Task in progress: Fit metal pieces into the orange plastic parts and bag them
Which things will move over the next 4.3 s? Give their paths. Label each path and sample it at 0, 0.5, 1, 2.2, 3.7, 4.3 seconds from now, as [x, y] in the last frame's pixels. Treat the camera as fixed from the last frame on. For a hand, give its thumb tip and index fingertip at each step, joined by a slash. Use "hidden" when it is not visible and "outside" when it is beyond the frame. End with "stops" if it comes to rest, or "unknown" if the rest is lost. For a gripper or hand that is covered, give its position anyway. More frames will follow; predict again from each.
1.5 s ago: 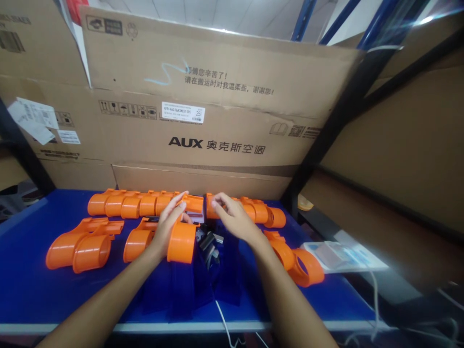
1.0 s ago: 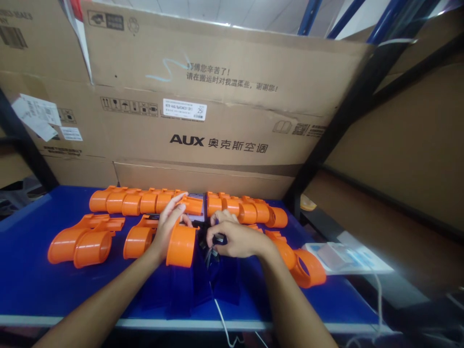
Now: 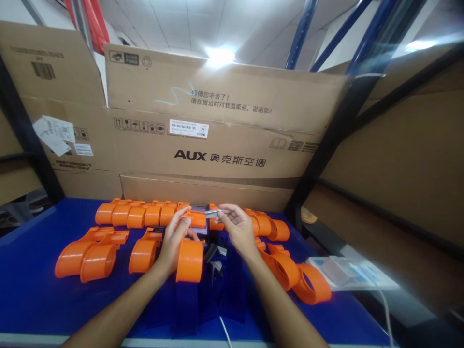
silver metal blade: [212, 214] [212, 214] [213, 212] [214, 213] [205, 210] [199, 210]
right hand: [219, 212]/[221, 207] [219, 213]/[222, 209] [221, 211]/[223, 208] [221, 213]/[223, 209] [215, 219]/[213, 211] [214, 244]/[206, 237]

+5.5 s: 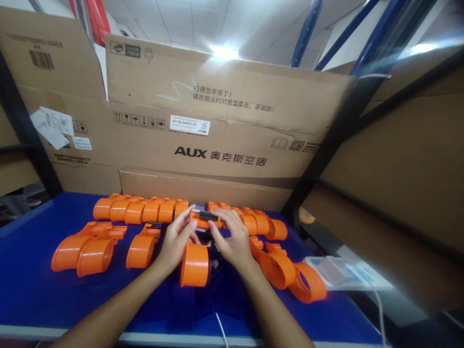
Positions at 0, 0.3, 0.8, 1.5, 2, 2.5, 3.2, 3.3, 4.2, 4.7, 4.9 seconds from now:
orange plastic tape dispenser: [196, 256] [197, 259] [195, 259] [195, 260] [196, 262] [196, 262] [196, 260] [196, 260] [194, 259] [196, 278] [194, 280]
black plastic roller: [208, 217] [206, 218] [200, 220] [198, 221] [199, 221] [199, 221] [197, 220] [197, 220] [196, 218] hidden hidden
translucent blue plastic piece: hidden hidden hidden hidden [217, 227] [217, 220] [211, 222] [211, 224] [207, 227] [213, 235] [206, 234]
left hand: [196, 220]/[193, 205] [199, 223]/[196, 206] [198, 227]/[197, 208] [198, 225]/[195, 213] [200, 225]/[197, 214] [200, 225]/[198, 215] [198, 223]/[196, 214] [198, 224]/[196, 214] [198, 223]/[195, 213] [209, 243]/[210, 215] [210, 239]/[211, 216]
right hand: [213, 222]/[209, 213] [211, 222]/[208, 214] [215, 220]/[211, 208] [218, 247]/[216, 248] [221, 221]/[220, 222] [221, 214]/[222, 211] [212, 224]/[218, 229] [211, 225]/[217, 232] [212, 228]/[214, 232] [217, 226]/[211, 211] [210, 225]/[212, 218]

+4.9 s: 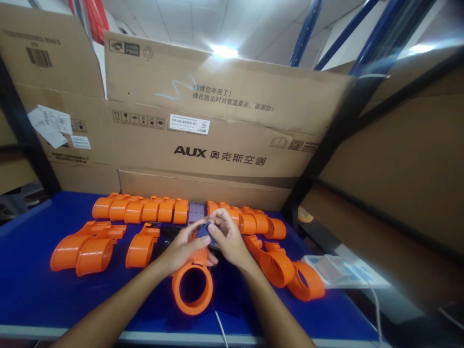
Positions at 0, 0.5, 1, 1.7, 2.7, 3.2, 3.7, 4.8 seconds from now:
orange plastic tape dispenser: [194, 278] [179, 250] [179, 250] [183, 254] [205, 264] [208, 245] [206, 240] [198, 218]
translucent blue plastic piece: [205, 233] [173, 207] [171, 208] [175, 210] [193, 223] [188, 225] [192, 230] hidden
translucent blue plastic piece: hidden hidden hidden [210, 238] [213, 223] [219, 216] [216, 226] [207, 230]
left hand: [209, 238]/[210, 215] [174, 209]/[192, 203] [171, 209]/[189, 204] [177, 212]/[192, 204] [197, 229]/[198, 210] [194, 230]/[189, 210] [198, 233]/[186, 208] [194, 226]/[183, 215]
right hand: [209, 224]/[212, 217] [206, 237]/[198, 240] [197, 259]/[190, 259] [213, 219]/[211, 219] [221, 218]/[208, 212] [216, 225]/[217, 205] [209, 235]/[207, 218] [203, 238]/[207, 215]

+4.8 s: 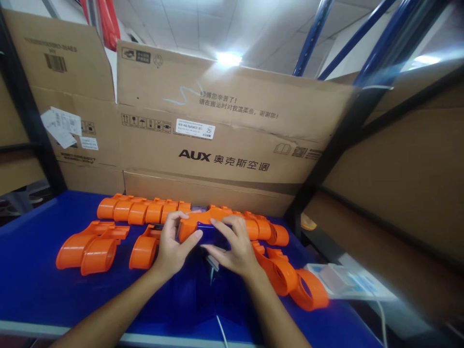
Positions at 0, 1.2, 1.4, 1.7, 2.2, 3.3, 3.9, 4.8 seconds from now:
orange plastic tape dispenser: [204, 222] [169, 225] [122, 231] [118, 243] [121, 254] stops
orange plastic tape dispenser: hidden hidden [187, 215] [187, 215] [187, 215] [187, 215] [185, 215] [219, 250]
translucent blue plastic piece: [211, 234] [191, 198] [147, 210] [141, 222] hidden hidden hidden hidden
orange plastic tape dispenser: [101, 251] hidden hidden hidden hidden [88, 253] [90, 252] [92, 250]
left hand: [198, 230]/[187, 218] [160, 246]/[169, 216] [116, 248]/[130, 216] [112, 255]/[129, 229] [115, 270]/[132, 240] [86, 258]/[112, 223] [184, 224]/[192, 205] [210, 274]/[241, 256]
right hand: [206, 242]/[212, 219] [246, 227]/[213, 221] [252, 228]/[217, 219] [252, 227]/[219, 218] [247, 227]/[217, 219] [244, 220]/[220, 214] [239, 225]/[220, 217] [232, 209]/[231, 202]

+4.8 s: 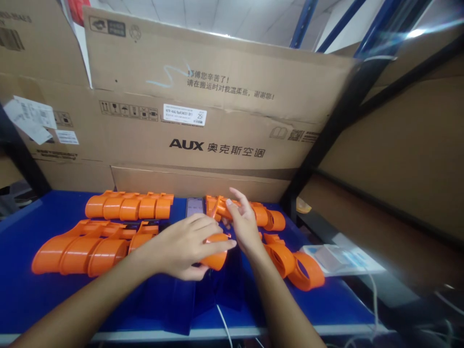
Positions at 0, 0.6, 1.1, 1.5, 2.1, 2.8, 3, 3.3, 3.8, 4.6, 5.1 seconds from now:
orange plastic tape dispenser: [216, 242] [202, 244] [190, 247] [188, 245] [188, 245] [189, 246] [189, 246] [192, 249] stops
silver metal blade: hidden hidden hidden [212, 269] [212, 267] [210, 268] [211, 249] [214, 219] [215, 216] [217, 208] [217, 207]
left hand: [208, 266]/[239, 246] [200, 220]/[201, 202] [189, 216]/[187, 201] [186, 214]/[184, 200] [186, 214]/[184, 199] [187, 214]/[184, 199] [187, 214]/[184, 199] [190, 214]/[187, 200] stops
right hand: [228, 199]/[226, 191] [222, 203]/[218, 205] [209, 255]/[216, 246] [212, 253]/[219, 253] [212, 250]/[218, 253] [211, 255]/[216, 257] [212, 235]/[215, 238] [217, 212]/[217, 214] [217, 214]/[220, 212] [224, 208]/[223, 204] [224, 207]/[223, 203]

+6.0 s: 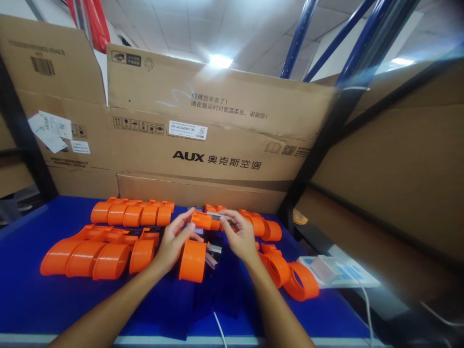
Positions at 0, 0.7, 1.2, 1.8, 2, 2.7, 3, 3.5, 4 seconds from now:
orange plastic tape dispenser: [194, 253] [200, 249] [203, 252] [178, 241] [179, 243] [180, 248] [180, 247] [200, 258] [196, 260]
silver metal blade: [214, 216] [208, 210] [203, 210] [187, 203] [188, 205] [192, 207] [192, 206] [200, 211] hidden
black plastic roller: hidden hidden hidden [207, 237] [203, 237] [200, 235] [203, 234] [214, 216] [203, 218]
left hand: [194, 223]/[193, 207] [194, 224]/[189, 204] [196, 226]/[191, 207] [176, 212]/[175, 202] [177, 213]/[176, 204] [181, 214]/[183, 206] [181, 214]/[182, 206] [196, 224]/[192, 208] [200, 231]/[196, 210]
right hand: [220, 218]/[219, 213] [219, 220]/[216, 207] [214, 226]/[211, 208] [209, 239]/[201, 233] [206, 242]/[198, 232] [203, 238]/[199, 234] [206, 236]/[201, 233] [225, 219]/[222, 214] [213, 224]/[208, 220]

